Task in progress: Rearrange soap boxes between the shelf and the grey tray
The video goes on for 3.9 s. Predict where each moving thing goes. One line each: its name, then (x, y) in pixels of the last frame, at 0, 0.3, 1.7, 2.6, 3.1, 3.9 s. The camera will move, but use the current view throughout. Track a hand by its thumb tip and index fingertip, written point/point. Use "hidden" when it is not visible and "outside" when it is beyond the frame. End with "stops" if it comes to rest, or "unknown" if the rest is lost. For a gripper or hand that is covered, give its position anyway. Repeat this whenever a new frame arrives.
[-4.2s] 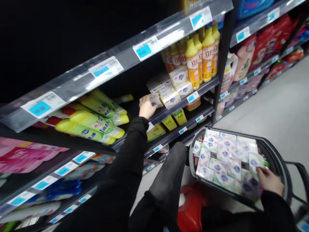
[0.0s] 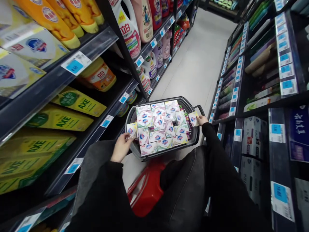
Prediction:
yellow and white soap box: hidden (188, 117) (188, 117) (187, 118) (187, 117) (186, 124)
left hand: (134, 137)/(132, 134) (119, 142)/(118, 139) unknown

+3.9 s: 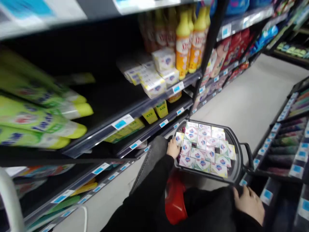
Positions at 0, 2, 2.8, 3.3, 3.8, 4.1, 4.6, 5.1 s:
yellow and white soap box: (232, 152) hidden (231, 146) (232, 147) (232, 147) (232, 147) (232, 146) (232, 144)
left hand: (178, 145)/(176, 136) (159, 162)/(147, 152) (159, 162)/(144, 158) stops

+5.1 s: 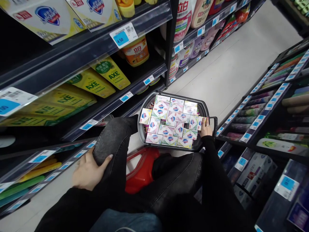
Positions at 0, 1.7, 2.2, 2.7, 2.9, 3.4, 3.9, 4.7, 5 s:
yellow and white soap box: (145, 116) (145, 116) (145, 116) (145, 116) (145, 116) (145, 116) (145, 116) (149, 107) (148, 106)
left hand: (109, 153)/(92, 148) (147, 133)/(142, 132) (140, 122)/(140, 109) (145, 119)/(151, 106) (146, 118)/(151, 106) (145, 118)/(151, 105) (145, 116)/(153, 103) (145, 113)/(152, 100) (147, 114)/(145, 98)
right hand: (201, 129)/(203, 118) (196, 145)/(199, 145) unknown

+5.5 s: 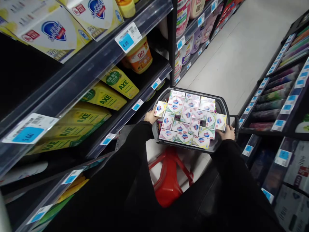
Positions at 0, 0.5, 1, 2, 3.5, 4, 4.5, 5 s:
yellow and white soap box: (53, 32) (53, 32) (53, 32) (53, 32) hidden (158, 124) stops
left hand: (160, 117)/(157, 108) (163, 118)/(158, 107) (163, 118)/(158, 108) (154, 120)/(151, 110) unknown
right hand: (217, 130)/(224, 124) (216, 130)/(224, 125) (216, 130)/(224, 125) (217, 133)/(225, 128) (222, 162)/(224, 159) (222, 162)/(225, 159) (221, 161)/(223, 158) (221, 160)/(223, 158)

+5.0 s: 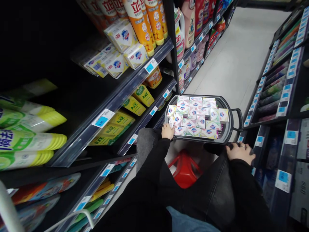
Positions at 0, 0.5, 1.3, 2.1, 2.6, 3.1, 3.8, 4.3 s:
left hand: (174, 127)/(169, 126) (174, 128)/(169, 125) (171, 126)/(166, 125) (173, 128)/(169, 126) (177, 133)/(170, 127) (178, 135)/(170, 121) (174, 124)/(170, 122) (169, 123)/(167, 122)
right hand: (228, 144)/(231, 144) (227, 144)/(231, 144) (226, 138)/(229, 136) (217, 124)/(219, 127) unknown

